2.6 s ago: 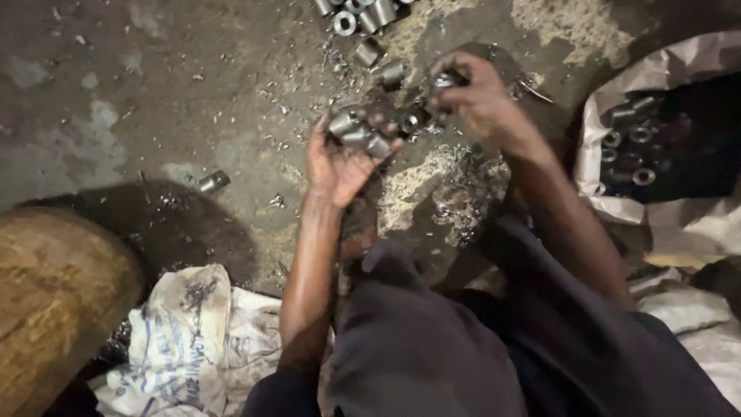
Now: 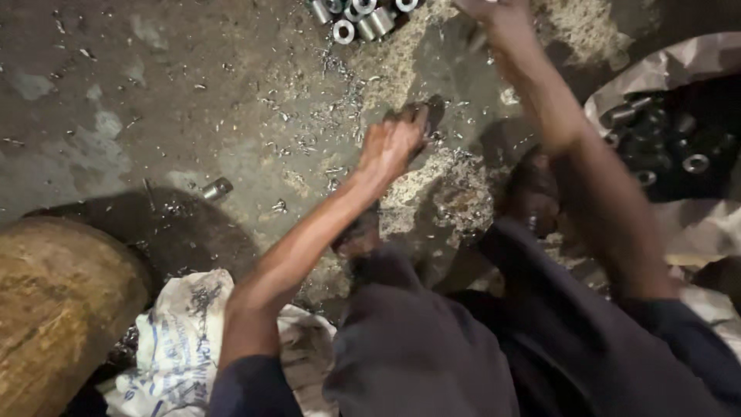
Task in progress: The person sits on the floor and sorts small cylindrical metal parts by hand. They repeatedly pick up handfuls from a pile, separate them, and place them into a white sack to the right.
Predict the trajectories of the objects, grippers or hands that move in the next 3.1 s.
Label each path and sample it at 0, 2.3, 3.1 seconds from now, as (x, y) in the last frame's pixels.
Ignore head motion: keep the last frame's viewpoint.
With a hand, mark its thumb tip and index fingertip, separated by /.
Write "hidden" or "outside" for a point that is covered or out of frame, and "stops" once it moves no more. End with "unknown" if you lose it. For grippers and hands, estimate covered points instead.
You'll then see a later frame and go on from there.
handful of metal bushings: hidden (330, 42) (329, 163)
handful of metal bushings: hidden (411, 29) (459, 65)
left hand: (417, 135)/(417, 106) (353, 63)/(317, 15) (329, 141)/(324, 122)
right hand: outside/(457, 3) (407, 58)/(422, 1) (465, 56)/(425, 42)

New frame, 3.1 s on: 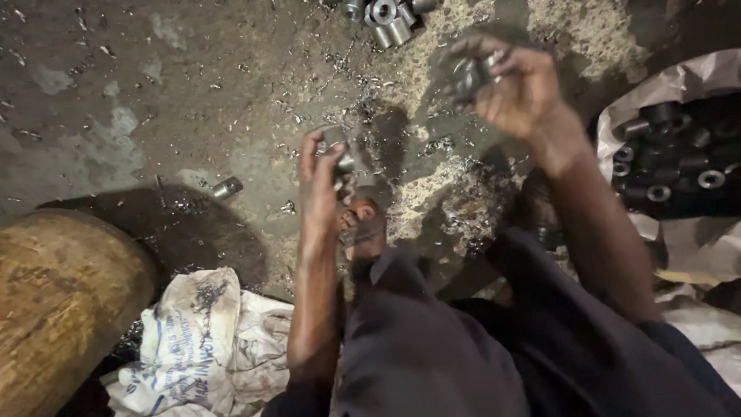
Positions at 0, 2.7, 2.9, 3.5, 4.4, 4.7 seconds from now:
handful of metal bushings: hidden (446, 62) (459, 96) (470, 138) (536, 157) hidden
left hand: (341, 144)/(337, 125) outside outside/(300, 12) (356, 65)/(348, 52) (333, 24)/(287, 2) (341, 25)/outside
right hand: (482, 64)/(441, 50) (444, 78)/(425, 43) (478, 97)/(436, 65) (488, 97)/(449, 106) (567, 114)/(525, 125) (649, 167)/(654, 131)

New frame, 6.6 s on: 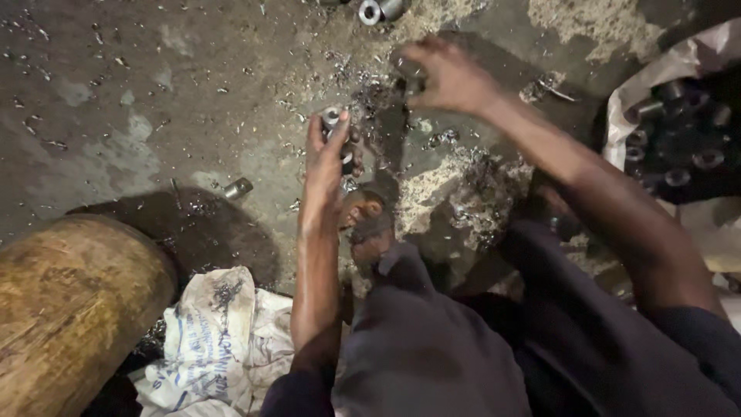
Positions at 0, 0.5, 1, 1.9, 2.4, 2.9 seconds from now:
white sack of metal parts: (680, 139) (680, 139) (680, 139) (680, 139) outside outside
handful of metal bushings: (338, 136) (326, 102) (343, 80) hidden hidden hidden
handful of metal bushings: (411, 72) (462, 116) (522, 136) (510, 129) hidden hidden
left hand: (344, 115)/(340, 112) (354, 83)/(354, 88) (368, 63)/(351, 66) (444, 110)/(444, 99) (540, 76)/(516, 66) unknown
right hand: (419, 102)/(400, 69) (492, 72)/(450, 80) (567, 93)/(518, 96) (548, 106)/(501, 98) (587, 201)/(580, 190) (580, 213)/(590, 196)

